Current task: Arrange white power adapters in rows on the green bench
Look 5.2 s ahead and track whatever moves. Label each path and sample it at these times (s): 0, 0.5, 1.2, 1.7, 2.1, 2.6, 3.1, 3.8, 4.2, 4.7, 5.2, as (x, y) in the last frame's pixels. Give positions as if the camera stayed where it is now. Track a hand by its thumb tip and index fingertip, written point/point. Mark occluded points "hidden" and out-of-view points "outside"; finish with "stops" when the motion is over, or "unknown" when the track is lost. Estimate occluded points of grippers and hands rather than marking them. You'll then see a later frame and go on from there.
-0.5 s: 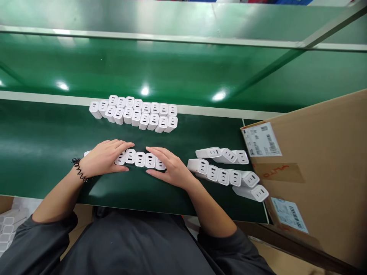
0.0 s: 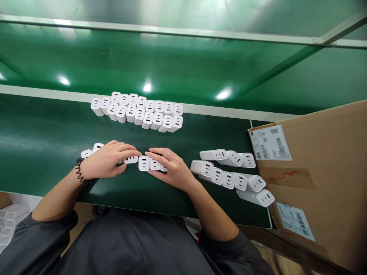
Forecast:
white power adapter: (87, 155) (87, 155) hidden hidden (88, 158) (91, 145) (93, 151) (94, 155) stops
white power adapter: (98, 147) (98, 149) (98, 151) (100, 151) (107, 158) stops
white power adapter: hidden hidden (109, 155) (111, 155) (115, 157) (115, 157) (115, 157) (126, 159) (126, 160) (127, 160) (117, 160)
white power adapter: (127, 160) (119, 157) (124, 159) (124, 159) (124, 159) (124, 159) (124, 159) (135, 158) (135, 160) (136, 160) (127, 161)
white power adapter: (144, 163) (144, 163) (145, 161) (145, 161) (145, 161) (145, 161) (145, 161) (156, 161) stops
white power adapter: (155, 164) (155, 165) (154, 162) (155, 163) (154, 163) (154, 162) (155, 163) (165, 164) (167, 164) (167, 164) hidden
white power adapter: (164, 167) (164, 167) (163, 166) (163, 166) (163, 166) (163, 166) (164, 166) hidden hidden hidden (184, 158)
left hand: (127, 162)/(139, 155) (122, 168)/(135, 140) (104, 164)/(112, 134) (104, 161)/(109, 147) (94, 166)/(95, 142) (82, 148)/(102, 141) (90, 154)/(110, 142) (137, 168)/(138, 148) (138, 168)/(137, 151) (138, 168)/(138, 151) (125, 147)/(126, 136)
right hand: (150, 168)/(145, 154) (149, 168)/(144, 153) (149, 167)/(145, 150) (149, 168)/(146, 152) (149, 168)/(145, 152) (149, 167)/(145, 152) (150, 168)/(145, 152) (152, 170)/(152, 152) (156, 171)/(156, 152) (159, 171)/(156, 152) (174, 161)/(170, 151)

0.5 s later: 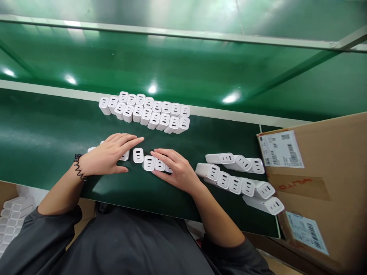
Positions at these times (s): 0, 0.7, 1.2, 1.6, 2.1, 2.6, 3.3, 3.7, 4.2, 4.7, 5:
white power adapter: (92, 150) hidden hidden (94, 155) (97, 143) (100, 148) (100, 152) stops
white power adapter: (104, 147) (104, 149) (106, 149) (113, 155) stops
white power adapter: hidden (114, 153) (116, 153) (120, 155) (120, 155) (120, 155) (131, 158) (130, 159) (131, 159) (119, 155) (119, 155)
white power adapter: (124, 155) (129, 157) (129, 157) (129, 157) (129, 157) (129, 157) (140, 157) (139, 159) (140, 159) (129, 158) (129, 158)
white power adapter: (149, 163) (150, 161) (150, 161) (150, 161) (150, 161) (150, 161) (161, 161) stops
white power adapter: (160, 165) (159, 162) (160, 163) (159, 163) (159, 163) (160, 164) (171, 165) (172, 165) (172, 165) hidden hidden
white power adapter: (169, 168) (168, 167) (168, 167) (168, 167) (168, 167) (169, 167) hidden hidden hidden (189, 159) (196, 158)
left hand: (127, 166)/(142, 139) (109, 162)/(118, 133) (110, 158)/(115, 145) (100, 163)/(102, 140) (89, 145)/(108, 139) (97, 151)/(117, 140) (142, 167)/(144, 148) (143, 168)/(143, 151) (143, 167)/(144, 150) (131, 146)/(132, 135) (127, 140)/(129, 138)
right hand: (154, 168)/(150, 153) (155, 167)/(151, 150) (154, 168)/(151, 152) (154, 168)/(151, 152) (154, 167)/(151, 152) (155, 168)/(151, 152) (157, 171)/(158, 152) (161, 172)/(162, 152) (164, 172)/(162, 153) (180, 162)/(177, 152) (157, 171)/(152, 160)

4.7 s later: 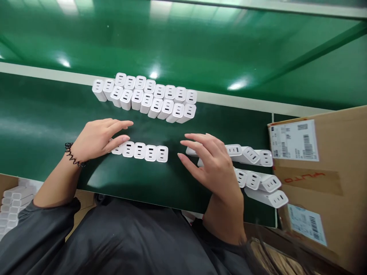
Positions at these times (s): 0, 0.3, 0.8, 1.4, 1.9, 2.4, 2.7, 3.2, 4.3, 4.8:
white power adapter: (95, 143) (95, 143) (95, 143) (95, 143) (95, 143) (95, 143) (95, 143) (95, 143) (94, 144) (102, 143)
white power adapter: (151, 153) (151, 153) (140, 151) (138, 158) (138, 158) (137, 150) (137, 151) (137, 151) (137, 151) hidden
white power adapter: (162, 154) (161, 154) (150, 154) (149, 156) (150, 155) (149, 152) (150, 154) (150, 154) (150, 154) (153, 151)
white power adapter: (192, 150) (201, 148) stops
left hand: (129, 136)/(130, 124) (124, 130)/(127, 128) (109, 117)/(115, 120) (112, 120)/(116, 121) (114, 122)/(117, 121) (115, 123)/(118, 123) (115, 123)/(118, 122) (106, 131)/(121, 123) (104, 157)/(115, 128) unknown
right hand: (183, 153)/(179, 143) (157, 163)/(152, 152) (142, 167)/(138, 155) (142, 168)/(138, 163) (143, 168)/(138, 163) (146, 165)/(138, 152) (153, 161)/(157, 136) (156, 164)/(156, 140) (152, 163)/(155, 139) (153, 154)/(148, 140)

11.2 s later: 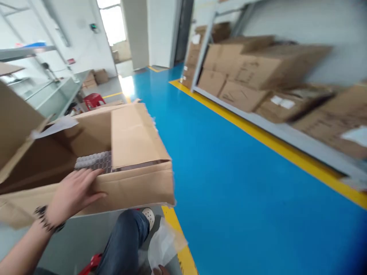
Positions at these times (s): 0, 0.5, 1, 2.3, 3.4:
translucent white foam sheet: (158, 198) (117, 251) outside outside outside
left hand: (105, 192)/(102, 174) (101, 203)/(101, 173) outside unknown

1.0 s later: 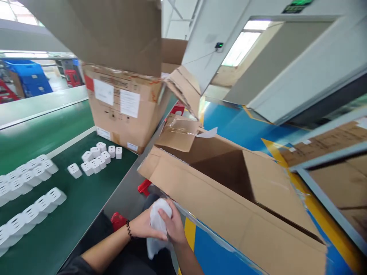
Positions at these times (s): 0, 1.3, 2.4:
translucent white foam sheet: (159, 222) (122, 132) (88, 130)
left hand: (166, 240)/(168, 204) (62, 234)/(64, 215) (63, 235)/(67, 216)
right hand: (158, 208)/(157, 206) (101, 133)/(94, 131) (107, 145)/(108, 144)

